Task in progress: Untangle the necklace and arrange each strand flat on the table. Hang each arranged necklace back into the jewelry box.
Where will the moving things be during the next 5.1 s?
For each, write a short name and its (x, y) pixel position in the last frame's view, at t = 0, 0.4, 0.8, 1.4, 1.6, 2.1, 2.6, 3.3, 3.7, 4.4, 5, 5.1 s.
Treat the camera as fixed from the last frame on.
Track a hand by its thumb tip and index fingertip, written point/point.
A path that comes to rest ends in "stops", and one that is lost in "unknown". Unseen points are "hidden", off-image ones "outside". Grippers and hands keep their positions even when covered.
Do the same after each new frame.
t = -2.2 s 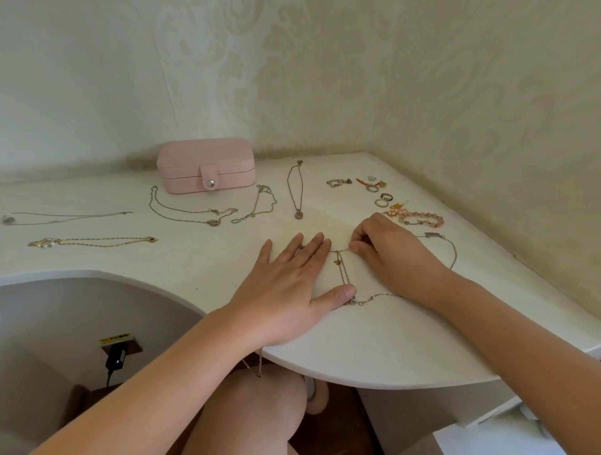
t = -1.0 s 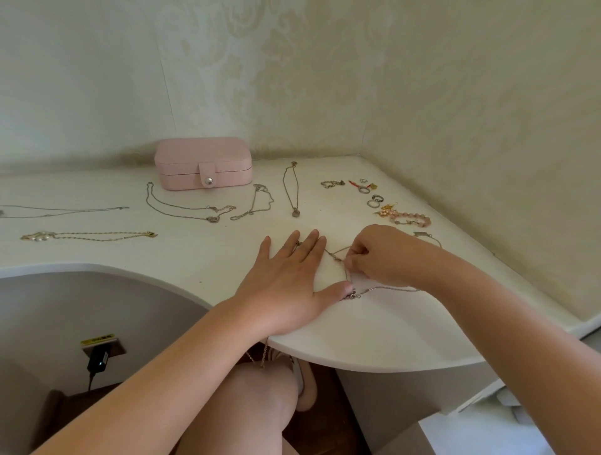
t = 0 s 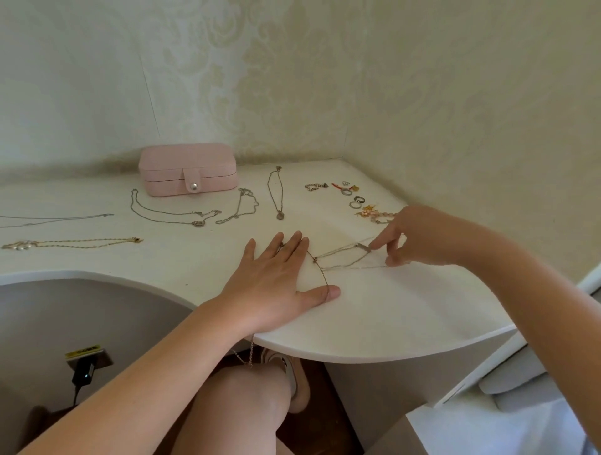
pink jewelry box: (189, 170) (189, 170) (189, 170) (189, 170) (189, 170) (189, 170) (189, 170) (198, 159) (194, 164) (197, 153) (210, 129) (220, 121)
silver necklace with rectangular pendant: (355, 257) (380, 252) (470, 250) (430, 232) (421, 227) (430, 236) (396, 248) stops
rose gold charm necklace: (318, 267) (276, 270) (268, 261) (277, 244) (312, 223) (366, 164) (312, 214) (290, 212) stops
thin silver chain necklace: (241, 205) (241, 205) (241, 205) (241, 205) (241, 205) (241, 205) (241, 205) (241, 205) (242, 208) (241, 215) (271, 205) (272, 206)
dark chain necklace with round pendant: (276, 193) (276, 193) (276, 193) (276, 193) (276, 193) (276, 193) (276, 193) (276, 193) (276, 193) (276, 193) (294, 98) (317, 65)
left hand: (334, 289)/(307, 234) (306, 290)/(281, 231) (294, 287)/(269, 227) (319, 178)/(304, 197) (342, 139)/(327, 153) (363, 127)/(353, 138) (288, 231)/(277, 253) (196, 192)/(187, 155) (189, 189)/(169, 148) (173, 85)/(162, 111) (164, 38)/(164, 75) (165, 31)/(165, 64)
right hand: (385, 262)/(365, 248) (426, 279)/(398, 199) (432, 275)/(403, 197) (416, 171)/(399, 129) (423, 147)/(405, 111) (418, 171)/(408, 177) (376, 208)/(370, 221) (267, 207)/(259, 208) (267, 206)/(255, 210) (259, 209)/(251, 204) (292, 210)/(288, 191) (294, 212)/(292, 195)

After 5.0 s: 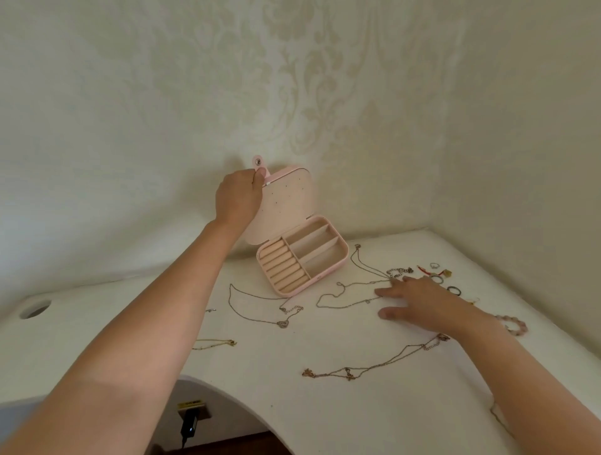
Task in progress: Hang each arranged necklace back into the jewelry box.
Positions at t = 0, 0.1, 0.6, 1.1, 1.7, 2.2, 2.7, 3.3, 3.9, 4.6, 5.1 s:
pink jewelry box: (292, 235) (301, 229) (318, 191) (323, 234) (295, 271) (301, 279) (340, 301) (357, 317) (359, 325) (356, 302) (357, 300)
thin silver chain necklace: (351, 295) (352, 294) (347, 296) (397, 312) (411, 321) (401, 308) (411, 241) (380, 256) (365, 288) (386, 296) (374, 208)
dark chain necklace with round pendant: (371, 265) (394, 274) (394, 274) (394, 274) (394, 274) (394, 274) (394, 274) (394, 274) (394, 274) hidden hidden
left hand: (256, 167)/(255, 195) (257, 161)/(257, 189) (259, 134)/(253, 152) (271, 174)/(269, 184) (256, 208)/(254, 221) (263, 218)/(258, 224) (317, 217)/(300, 229) (326, 236)/(331, 235) (321, 237)/(327, 233) (314, 251)/(313, 248) (311, 240)/(319, 243)
right hand: (374, 310)/(369, 283) (376, 311)/(373, 286) (367, 302)/(371, 302) (422, 327)/(435, 326) (373, 298)/(374, 284) (381, 265)/(382, 265) (400, 192)/(386, 191) (352, 199)/(364, 210) (337, 233)/(331, 239) (384, 269)/(400, 269) (355, 142)/(358, 165)

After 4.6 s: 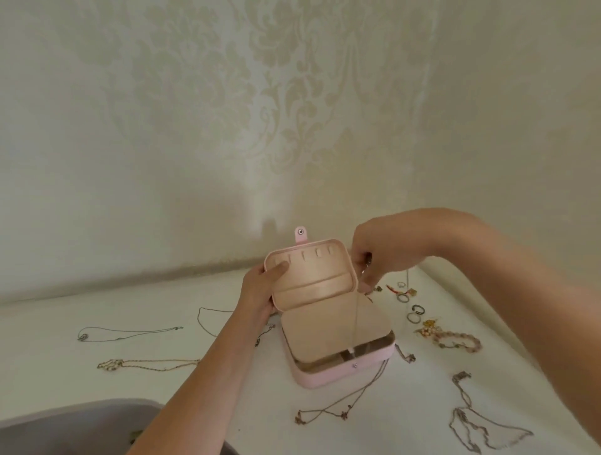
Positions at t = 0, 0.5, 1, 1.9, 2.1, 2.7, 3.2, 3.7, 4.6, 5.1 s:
pink jewelry box: (329, 319) (333, 318) (334, 318) (333, 321) (335, 321) (335, 320) (353, 330) (347, 325) (338, 326) (330, 327)
thin silver chain necklace: (358, 314) (349, 229) (307, 237) (291, 264) (290, 270) (288, 272) (301, 281) (295, 280) stops
left hand: (289, 267)/(288, 264) (287, 256)/(294, 260) (286, 254)/(297, 256) (283, 253)/(302, 249) (283, 254)/(297, 250) (282, 266)/(298, 258) (304, 283)/(310, 266) (301, 280)/(306, 262) (298, 263)/(301, 249) (292, 253)/(296, 245)
right hand: (357, 287)/(371, 288) (333, 167)/(335, 188) (290, 182)/(287, 191) (283, 243)/(282, 236) (283, 252)/(278, 250) (284, 246)/(278, 251) (292, 257)/(289, 257) (287, 257)/(290, 258) (294, 289)/(306, 287) (296, 300)/(302, 298)

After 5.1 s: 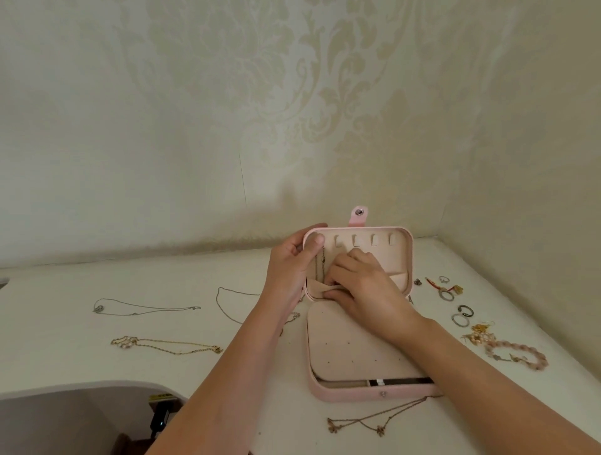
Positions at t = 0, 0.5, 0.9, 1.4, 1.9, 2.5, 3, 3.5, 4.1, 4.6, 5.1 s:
pink jewelry box: (362, 324) (353, 312) (339, 302) (331, 299) (341, 312) (340, 323) stops
rose gold charm necklace: (383, 417) (383, 417) (406, 410) (386, 419) (400, 428) outside outside outside outside (365, 436) (353, 350)
thin silver chain necklace: (319, 265) (285, 277) stops
left hand: (323, 236)/(329, 228) (305, 238)/(308, 227) (290, 247)/(292, 237) (275, 254)/(277, 258) (294, 271)/(285, 252) outside/(361, 420) outside/(364, 441) outside (261, 364)/(256, 409) (219, 341)/(221, 315) (218, 353)/(246, 314)
right hand: (325, 290)/(332, 289) (362, 277)/(353, 277) (411, 382)/(406, 382) (409, 437)/(391, 411) (405, 452)/(381, 398) outside/(404, 416) outside/(414, 425) outside (473, 382)/(512, 452) (529, 386)/(492, 366) (517, 314)/(467, 284)

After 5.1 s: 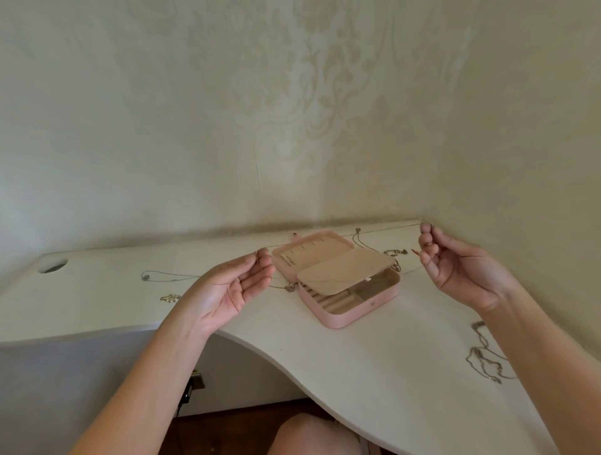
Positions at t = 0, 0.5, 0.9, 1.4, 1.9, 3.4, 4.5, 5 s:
pink jewelry box: (340, 278) (340, 278) (340, 278) (340, 278) (346, 277) (350, 269) stops
rose gold charm necklace: (343, 257) (331, 243) (324, 240) (328, 213) (321, 179) (322, 213) (312, 227) (312, 225)
left hand: (257, 267)/(270, 256) (249, 228)/(242, 248) (248, 230)/(246, 243) (266, 229)/(270, 237) (313, 250)/(305, 250) (326, 245)/(318, 254) stops
right hand: (448, 235)/(425, 228) (420, 208)/(408, 222) (411, 228)/(384, 226) (394, 176)/(383, 181) (313, 102)/(309, 111) (309, 178)/(307, 175) (307, 215)/(307, 220) (307, 213)/(308, 215)

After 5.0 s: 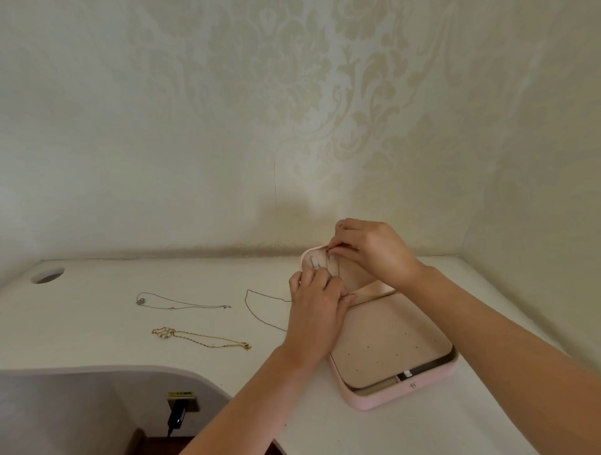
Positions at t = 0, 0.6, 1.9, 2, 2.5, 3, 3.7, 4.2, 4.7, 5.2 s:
pink jewelry box: (381, 328) (382, 328) (378, 348) (378, 348) (378, 348) (378, 348) (378, 348) (391, 347) (392, 340) (392, 338)
rose gold charm necklace: (334, 263) (332, 263) (333, 298) (333, 298) (333, 298) (333, 298) (333, 298) hidden hidden hidden
gold necklace with pearls: (201, 339) (201, 339) (201, 339) (205, 367) (155, 384) (273, 453) (391, 276) (430, 256) (393, 262) (381, 243)
left hand: (351, 289)/(338, 298) (353, 292)/(339, 298) (231, 337)/(230, 329) (221, 349)/(220, 343) (235, 335)/(235, 349) (289, 298)/(286, 315) (326, 271)/(337, 277) (365, 300)/(356, 294) (371, 301)/(356, 301) (370, 302)/(355, 301)
right hand: (330, 248)/(330, 250) (329, 260)/(324, 232) (342, 300)/(341, 300) (343, 300)/(337, 300) (338, 304)/(327, 291) (304, 302)/(304, 323) (373, 221)/(365, 228) (364, 218)/(376, 224) (361, 197)/(363, 206) (360, 176)/(353, 185)

